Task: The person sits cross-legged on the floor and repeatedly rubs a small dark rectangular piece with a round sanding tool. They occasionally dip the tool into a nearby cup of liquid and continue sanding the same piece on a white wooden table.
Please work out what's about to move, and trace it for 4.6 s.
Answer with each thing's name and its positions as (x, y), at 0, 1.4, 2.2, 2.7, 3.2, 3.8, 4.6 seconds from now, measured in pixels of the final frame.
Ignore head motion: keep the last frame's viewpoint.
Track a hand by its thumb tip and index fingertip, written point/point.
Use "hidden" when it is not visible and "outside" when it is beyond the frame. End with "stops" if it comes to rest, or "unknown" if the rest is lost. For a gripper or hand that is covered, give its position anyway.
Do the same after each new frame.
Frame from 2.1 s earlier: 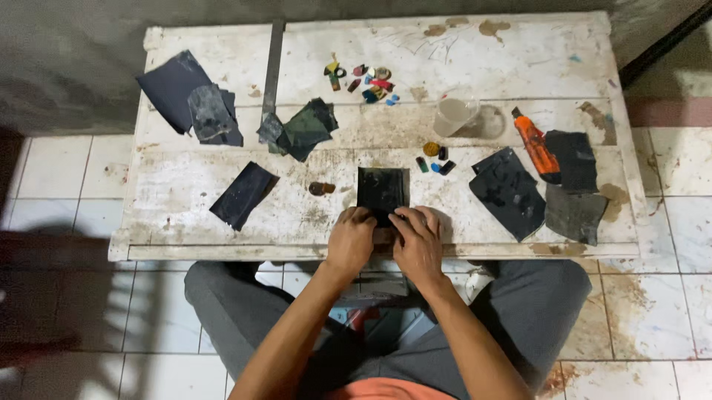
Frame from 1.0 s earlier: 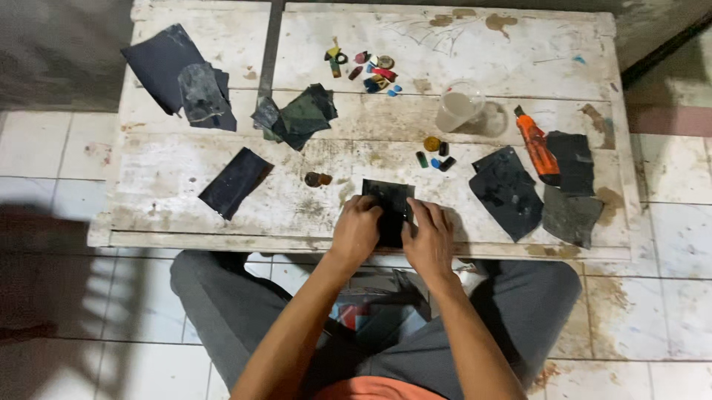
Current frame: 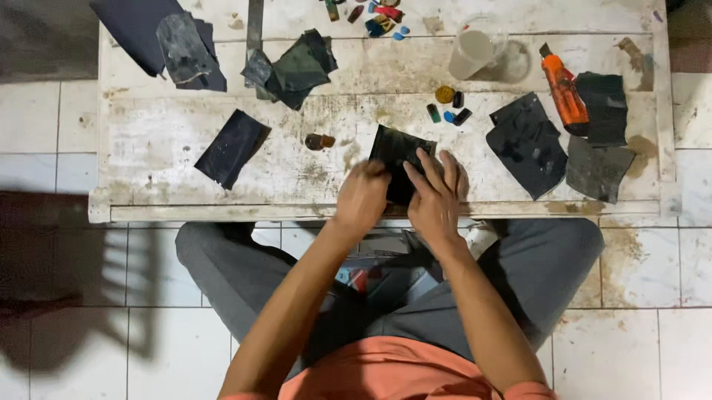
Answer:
amber round disc: hidden hidden outside (439, 111) (392, 160) (386, 173) (387, 182)
left hand: (385, 182)/(388, 182) (398, 201)/(390, 179) (403, 230)/(404, 191) (415, 236)/(410, 194) (412, 231)/(411, 197) (412, 229)/(405, 193) (410, 237)/(408, 201)
right hand: (420, 189)/(407, 166) (483, 52)/(486, 49) (566, 3)/outside (440, 122)/(437, 106) (389, 167)/(393, 164) (386, 180)/(388, 179) (387, 188)/(386, 182)

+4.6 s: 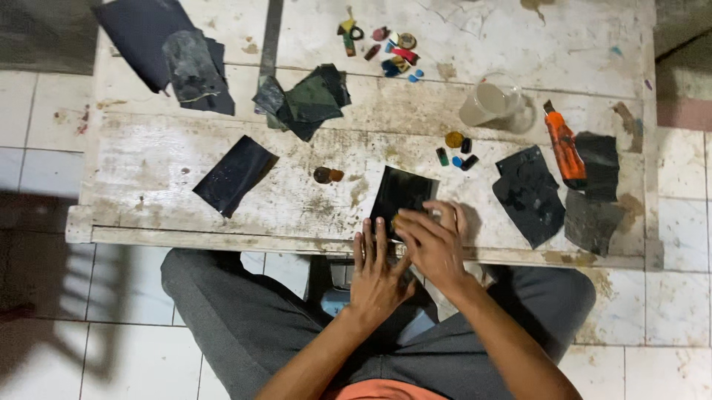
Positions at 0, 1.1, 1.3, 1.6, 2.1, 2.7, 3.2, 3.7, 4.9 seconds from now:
amber round disc: (397, 222) (397, 225) (403, 174) (398, 225) (399, 221) (399, 225) hidden hidden (392, 212)
left hand: (414, 276)/(415, 242) (418, 276)/(414, 236) (418, 276)/(420, 242) (408, 280)/(409, 237) (406, 279)/(415, 240) (402, 272)/(412, 241) (387, 264)/(399, 239) (387, 262)/(394, 235) (388, 256)/(392, 235)
right hand: (396, 229)/(396, 221) (395, 230)/(394, 229) (402, 181)/(402, 178) (392, 233)/(395, 232) (394, 229)/(394, 232) (397, 233)/(396, 228) (395, 178)/(399, 180) (385, 175)/(395, 173) (384, 225)/(386, 225)

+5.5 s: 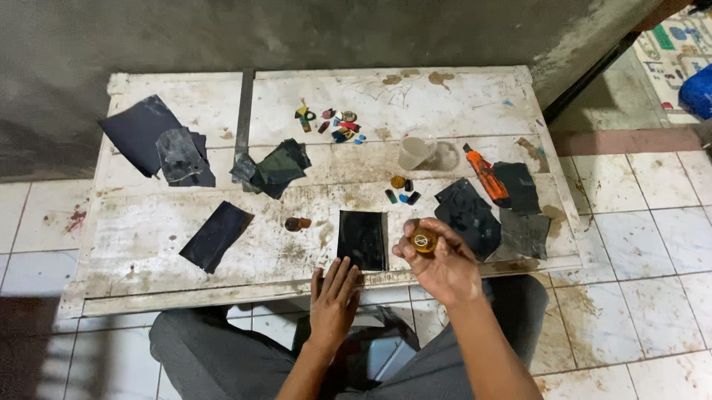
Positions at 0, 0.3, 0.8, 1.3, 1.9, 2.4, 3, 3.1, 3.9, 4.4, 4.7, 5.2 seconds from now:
amber round disc: (423, 240) (413, 243) hidden hidden (394, 217) (365, 260) (363, 243) (361, 226) (355, 225) (351, 225) (372, 263) (423, 253)
left hand: (355, 290)/(357, 266) (358, 289)/(357, 267) (360, 288)/(357, 266) (356, 290)/(356, 265) (357, 288)/(357, 266) (353, 302)/(361, 268) (352, 297)/(350, 267) (359, 299)/(352, 267) (353, 295)/(352, 265) (361, 303)/(353, 267) stops
right hand: (438, 247)/(424, 226) (428, 251)/(421, 232) (356, 253)/(351, 245) (354, 253)/(350, 242) (397, 210)/(394, 207) (365, 265)/(367, 255) (357, 237)/(359, 234) (357, 224)/(360, 219) (354, 242)/(355, 237) (348, 221)/(347, 217) (369, 263)/(371, 250) (430, 246)/(420, 241)

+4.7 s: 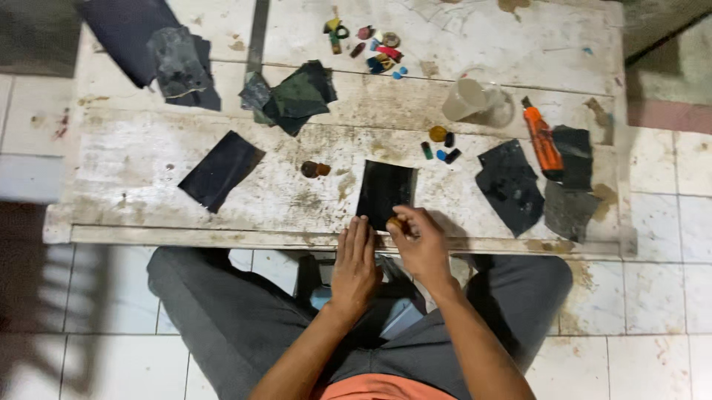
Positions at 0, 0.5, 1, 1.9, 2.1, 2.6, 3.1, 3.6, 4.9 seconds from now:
amber round disc: (395, 226) (476, 235) (399, 204) (382, 202) (378, 171) (381, 193) (383, 216) hidden hidden
right hand: (391, 225)/(395, 210) (488, 228)/(476, 221) (398, 209)/(401, 195) (380, 201)/(380, 194) (376, 172)/(378, 167) (376, 192)/(373, 181) (380, 212)/(381, 209) (379, 218)/(383, 214) (377, 208)/(364, 193)

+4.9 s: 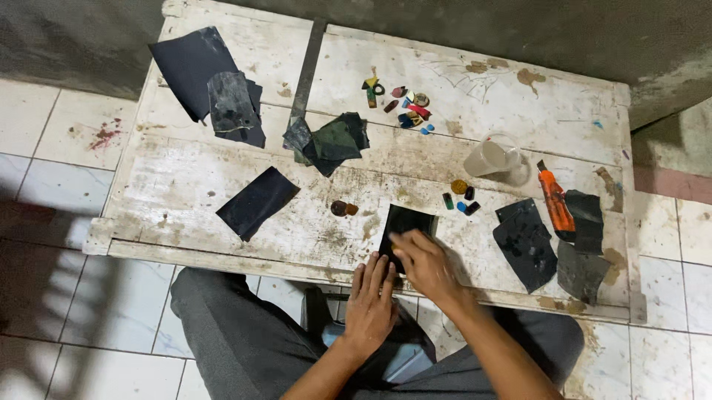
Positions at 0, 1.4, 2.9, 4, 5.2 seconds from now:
right hand: (398, 252)/(388, 236) (402, 244)/(405, 249) (398, 231)/(392, 228) (392, 232)/(388, 226) (397, 253)/(396, 245)

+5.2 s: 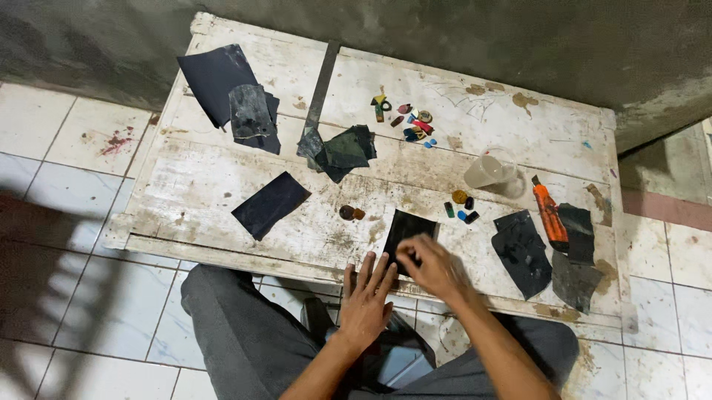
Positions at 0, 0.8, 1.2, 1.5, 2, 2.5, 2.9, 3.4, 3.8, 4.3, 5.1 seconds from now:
amber round disc: hidden (399, 257) hidden hidden hidden (407, 242) (458, 276) (485, 304) (501, 312) (509, 341) (428, 266)
right hand: (401, 256)/(400, 249) (395, 260)/(394, 254) (398, 263)/(396, 253) (404, 236)/(409, 224) (402, 241)/(405, 232) (407, 248)/(403, 241) (465, 277)/(454, 263) (491, 317)/(483, 289) (506, 330)/(499, 293) (526, 342)/(523, 327) (429, 273)/(431, 259)

